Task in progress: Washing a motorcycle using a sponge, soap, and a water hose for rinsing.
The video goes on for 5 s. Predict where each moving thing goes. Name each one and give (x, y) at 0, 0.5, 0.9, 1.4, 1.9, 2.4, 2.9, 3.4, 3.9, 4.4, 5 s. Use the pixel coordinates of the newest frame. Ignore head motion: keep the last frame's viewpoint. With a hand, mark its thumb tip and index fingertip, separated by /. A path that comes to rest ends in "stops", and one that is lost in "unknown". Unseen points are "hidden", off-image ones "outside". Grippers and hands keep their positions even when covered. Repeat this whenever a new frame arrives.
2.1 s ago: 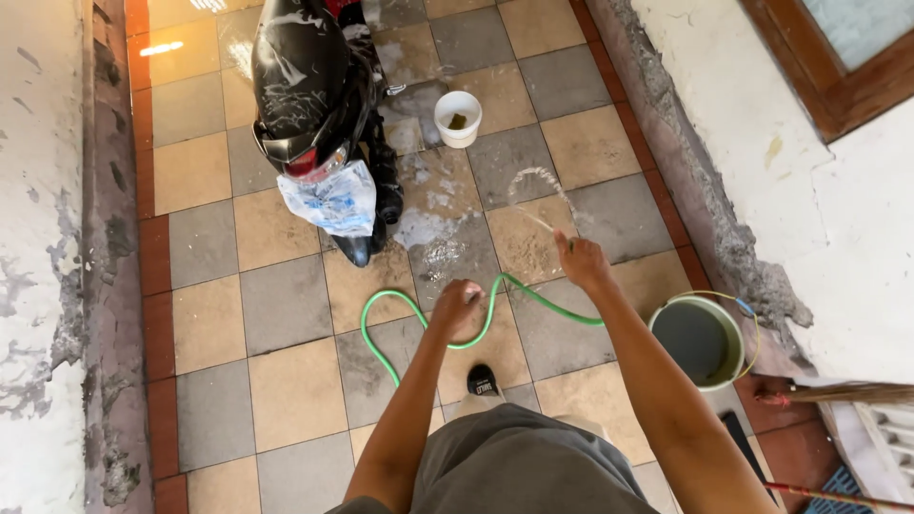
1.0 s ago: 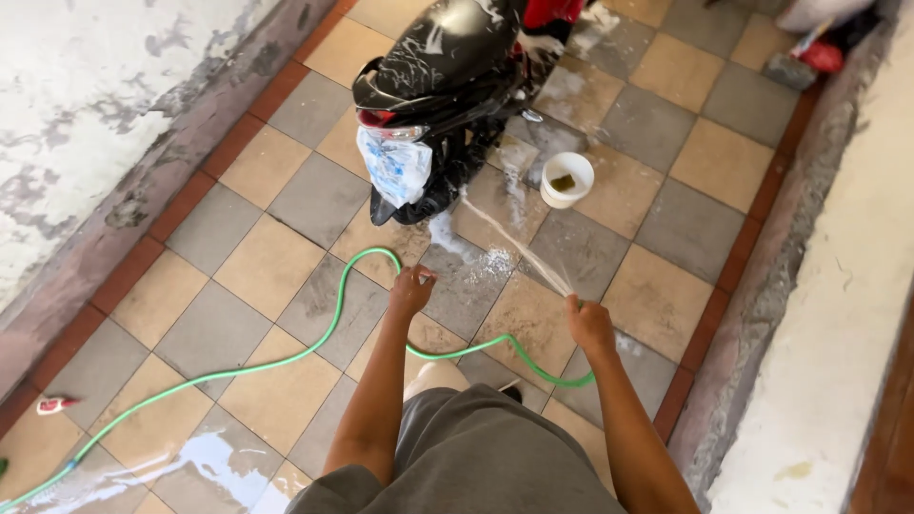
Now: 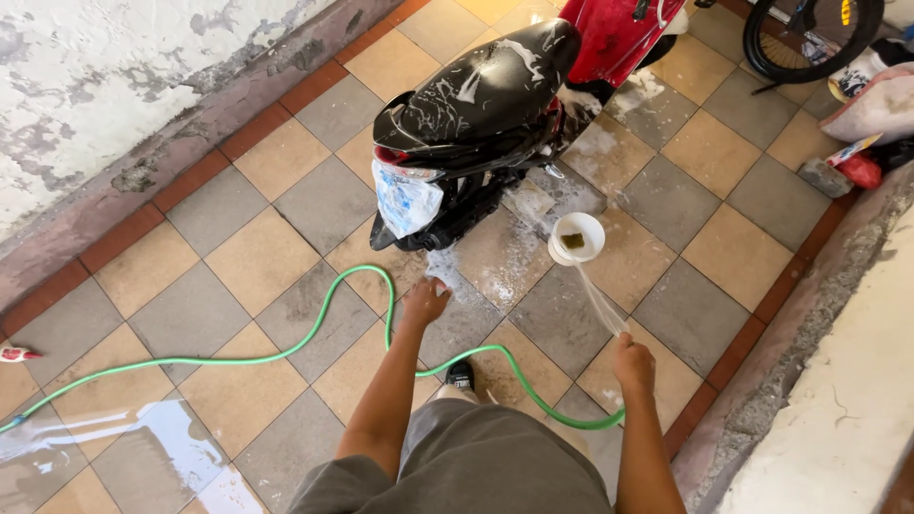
green garden hose: (500, 348) (515, 347) (549, 356) (579, 362) (588, 361) (585, 356) (582, 354) (577, 350) (583, 351) stops
left hand: (450, 292)/(442, 288) (453, 312)/(443, 309) (484, 349)/(473, 346) (497, 355)/(484, 353) (503, 352)/(491, 350) (498, 357)/(485, 355) (502, 358)/(489, 356) (502, 352)/(490, 350) (513, 346)/(499, 342) (523, 343)/(509, 338) (536, 339)/(522, 333)
right hand: (625, 329)/(622, 351) (621, 309)/(624, 327) (649, 304)/(649, 322) (667, 296)/(665, 313) (652, 300)/(651, 315) (641, 298)/(644, 314) (633, 296)/(634, 310) (639, 288)/(635, 300) (655, 292)/(646, 310) (665, 295)/(659, 314) (685, 295)/(674, 311)

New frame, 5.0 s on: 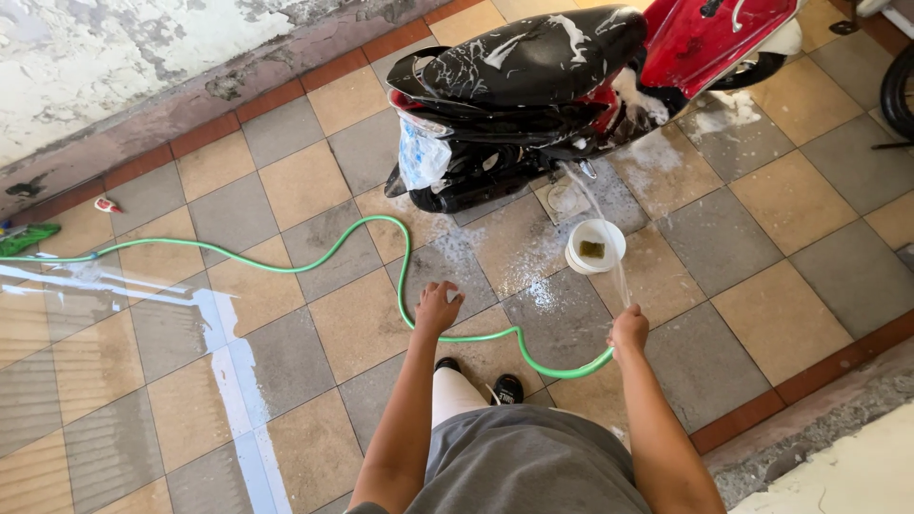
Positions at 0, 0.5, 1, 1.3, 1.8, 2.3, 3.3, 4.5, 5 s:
green garden hose: (517, 330) (519, 329) (517, 328) (518, 331) (508, 359) (490, 329) (453, 334) (470, 345) (472, 345)
left hand: (463, 297)/(455, 288) (472, 296)/(463, 288) (468, 300)/(460, 291) (468, 302)/(459, 294) (522, 319)/(521, 321) (503, 321)/(490, 350) (477, 343)/(472, 355) (415, 317)/(409, 308) (414, 318)/(407, 308)
right hand: (634, 305)/(617, 318) (632, 303)/(617, 314) (624, 296)/(607, 309) (630, 297)/(614, 310) (590, 273)/(580, 288) (568, 253)/(558, 265) (518, 278)/(499, 298) (543, 340)/(528, 361) (553, 346)/(536, 364)

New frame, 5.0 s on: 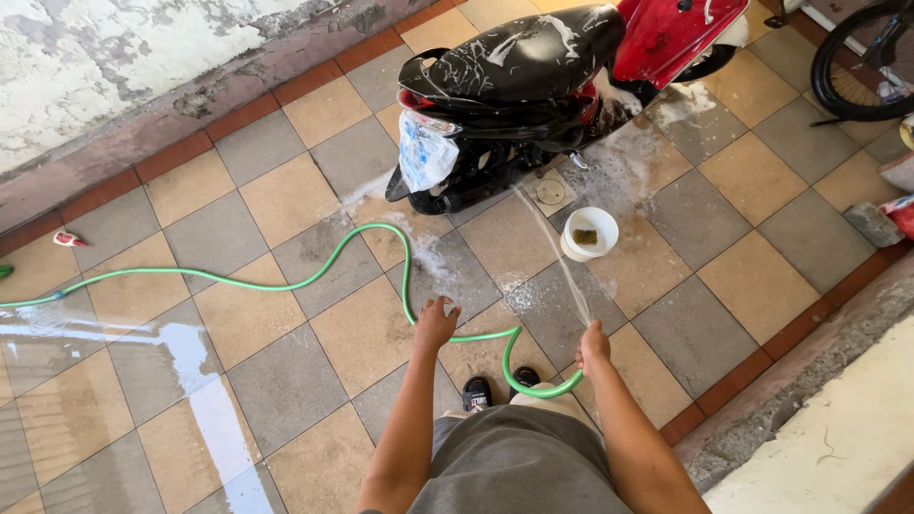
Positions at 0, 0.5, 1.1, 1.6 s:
green garden hose: (517, 330) (522, 331) (555, 336) (612, 320)
left hand: (460, 309)/(450, 301) (469, 306)/(459, 297) (510, 287)/(501, 278) (581, 267)/(569, 261)
right hand: (597, 320)/(584, 339) (621, 321)/(602, 338) (677, 311)/(660, 329) (757, 280)/(745, 297)

